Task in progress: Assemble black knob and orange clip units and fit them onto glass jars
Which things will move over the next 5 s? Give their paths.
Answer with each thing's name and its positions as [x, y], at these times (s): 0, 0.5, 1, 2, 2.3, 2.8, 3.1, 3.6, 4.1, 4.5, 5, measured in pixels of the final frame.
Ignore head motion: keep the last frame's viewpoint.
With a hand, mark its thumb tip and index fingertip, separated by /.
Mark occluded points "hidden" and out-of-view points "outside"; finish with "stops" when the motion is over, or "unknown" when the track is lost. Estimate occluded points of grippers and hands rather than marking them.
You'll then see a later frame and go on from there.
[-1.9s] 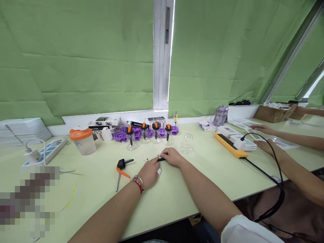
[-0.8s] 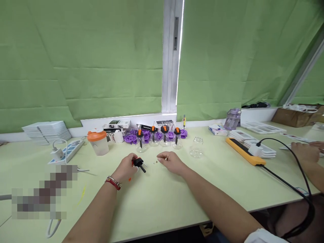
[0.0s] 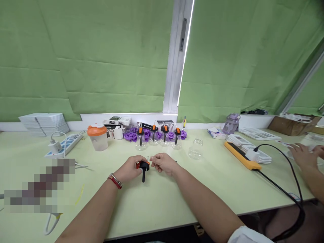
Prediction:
black cap with metal spout: [144, 167] [146, 171] [138, 159] [152, 146] [154, 145] [147, 150] [113, 148] [115, 156] stops
orange lever clip: [139, 165] [143, 169] [132, 159] [131, 165] [132, 167] stops
clear glass jar: [141, 143] [141, 143] [141, 143] [141, 143] [141, 143] [141, 143] [141, 143] [141, 143] [141, 143] [142, 143] [149, 153]
black pump tube: [141, 141] [141, 141] [141, 141] [141, 141] [141, 141] [141, 141] [141, 141] [141, 141] [141, 141] [143, 145] [147, 151]
left hand: [139, 171]/[148, 167] [140, 175]/[152, 172] [134, 164]/[141, 158] [134, 158]/[135, 158] [133, 160]/[131, 162] [139, 157]/[141, 151] [113, 157]/[113, 156] [112, 166]/[111, 164] [128, 152]/[127, 143] [144, 141]/[146, 131] [139, 140]/[142, 136]
right hand: [149, 160]/[152, 165] [150, 159]/[154, 164] [148, 162]/[149, 164] [155, 149]/[155, 154] [158, 148]/[158, 152] [154, 150]/[153, 156] [160, 147]/[159, 151] [167, 144]/[166, 148] [168, 144]/[166, 147] [166, 145]/[164, 149] [169, 141]/[167, 147]

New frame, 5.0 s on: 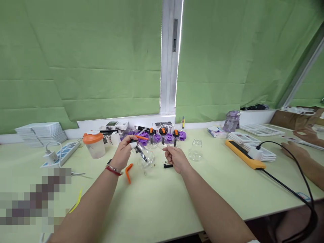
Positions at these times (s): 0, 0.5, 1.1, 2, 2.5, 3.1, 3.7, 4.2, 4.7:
clear glass jar: [146, 158] [129, 202] [126, 199] [126, 201] [126, 200] [124, 194] [142, 173] [143, 170] [144, 168]
black cap with metal spout: [136, 144] [133, 172] [130, 171] [130, 171] [130, 171] [124, 169] [121, 163] [127, 169] [127, 169]
orange lever clip: [141, 138] [145, 175] [140, 174] [140, 174] [140, 174] [135, 168] [129, 152] [130, 156] [130, 156]
black pump tube: [144, 156] [130, 198] [127, 194] [127, 194] [126, 194] [124, 189] [136, 171] [141, 169] [143, 168]
left hand: [134, 146]/[138, 141] [137, 172]/[139, 168] [135, 169]/[136, 165] [136, 169]/[136, 166] [135, 169]/[136, 166] [129, 166]/[131, 161] [121, 156]/[124, 155] [128, 159]/[130, 167] [128, 160]/[129, 167]
right hand: [167, 145]/[164, 151] [155, 161]/[161, 171] [154, 162]/[156, 167] [153, 163]/[156, 168] [154, 162]/[156, 169] [161, 173]/[156, 174] [150, 159]/[145, 172] [150, 171]/[148, 160] [147, 171]/[148, 158]

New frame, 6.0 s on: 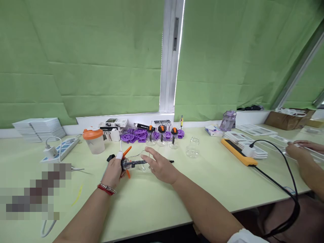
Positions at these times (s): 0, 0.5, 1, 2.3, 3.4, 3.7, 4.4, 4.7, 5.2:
clear glass jar: [140, 163] [143, 163] [165, 151] [190, 147] [189, 144] stops
black cap with metal spout: [124, 163] [124, 163] [121, 162] [125, 164] [143, 165] [140, 169] stops
orange lever clip: [127, 151] [129, 151] [123, 150] [129, 152] [143, 180] [144, 181] [147, 181] stops
black pump tube: [138, 163] [141, 164] [137, 159] [141, 164] [153, 168] stops
left hand: [124, 154]/[127, 161] [123, 154]/[126, 161] [118, 152]/[122, 158] [124, 154]/[127, 161] [146, 167]/[146, 164] [145, 167]/[142, 168] [146, 170]/[142, 171] stops
right hand: [151, 167]/[141, 156] [147, 172]/[147, 154] [178, 161]/[171, 142] [190, 157]/[203, 143] [153, 169]/[153, 172] [155, 169]/[153, 168] [153, 169]/[151, 165] stops

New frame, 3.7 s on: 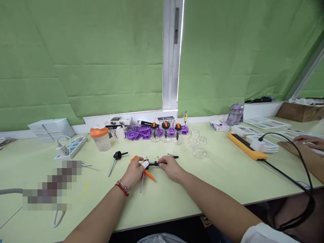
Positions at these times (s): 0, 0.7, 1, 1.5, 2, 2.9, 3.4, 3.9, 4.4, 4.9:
orange lever clip: [149, 175] [153, 176] [153, 176] [153, 175] [153, 175] [152, 175] [152, 175] [152, 175] [149, 174] [152, 183]
black pump tube: [157, 164] [157, 163] [157, 163] [157, 163] [157, 163] [157, 163] [157, 163] [157, 163] [159, 161] [171, 157]
left hand: [150, 162]/[147, 163] [151, 165]/[147, 166] [150, 165]/[147, 167] [150, 166]/[146, 166] [150, 166]/[146, 166] [149, 166]/[146, 166] [149, 165]/[146, 166] [149, 165]/[146, 166] [147, 164]/[145, 161] [149, 170]/[146, 170]
right hand: [159, 165]/[157, 163] [158, 164]/[156, 161] [158, 164]/[155, 161] [158, 164]/[156, 161] [158, 164]/[156, 161] [158, 164]/[155, 161] [158, 164]/[155, 161] [158, 163]/[156, 158] [160, 163]/[158, 160] [173, 157]/[172, 157]

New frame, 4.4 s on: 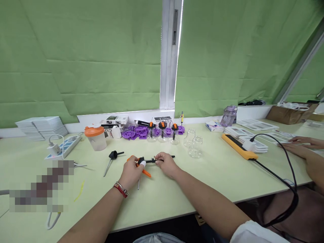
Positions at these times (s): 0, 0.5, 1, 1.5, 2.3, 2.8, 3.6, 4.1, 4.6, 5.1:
black cap with metal spout: [141, 161] [144, 169] [147, 168] hidden hidden [137, 170] stops
orange lever clip: [146, 173] [149, 182] [155, 180] [155, 178] [154, 175] stops
black pump tube: [155, 161] [168, 156] [173, 161] [174, 160] [173, 160] [173, 160] [170, 161] [172, 157] stops
left hand: [144, 163]/[141, 161] [145, 169]/[142, 170] [148, 167]/[145, 164] [166, 172]/[161, 166] [159, 171]/[155, 167] [165, 166]/[163, 163] [155, 162]/[157, 164] [159, 157]/[162, 156] [166, 170]/[168, 167] [167, 169]/[169, 164]
right hand: [156, 162]/[155, 160] [170, 157]/[168, 156] [173, 163]/[172, 161] [173, 164]/[172, 162] [171, 163]/[171, 162] [172, 163]/[171, 162] [168, 164]/[167, 161] [165, 155]/[162, 152] [164, 151]/[162, 150] [163, 151]/[162, 150]

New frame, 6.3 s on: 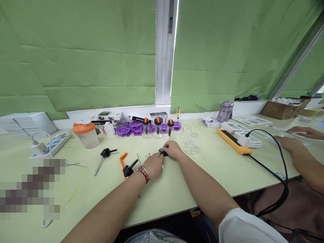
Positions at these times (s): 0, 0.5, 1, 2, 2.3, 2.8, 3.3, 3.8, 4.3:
black cap with metal spout: [128, 171] [128, 171] [132, 173] [141, 170] [143, 169] [142, 169] [143, 169] [145, 160] [143, 161]
orange lever clip: [143, 179] [143, 179] [136, 186] [139, 181] [140, 185] [136, 198] [136, 199] [123, 207] [110, 169]
small metal pin: hidden hidden hidden [132, 164] [128, 155] [136, 157] stops
left hand: [162, 166]/[164, 158] [138, 153]/[138, 153] [133, 175]/[132, 172] [129, 163]/[130, 163] [123, 158]/[125, 157] [132, 166]/[136, 166] [136, 173]/[135, 174] [126, 188]/[129, 187] [114, 159]/[116, 160]
right hand: [164, 149]/[163, 150] [164, 147]/[163, 148] [140, 164]/[140, 168] [148, 167]/[145, 165] [150, 166]/[147, 164] [150, 167]/[147, 165] [149, 166]/[147, 165] [153, 159]/[150, 156] [150, 159]/[148, 157]

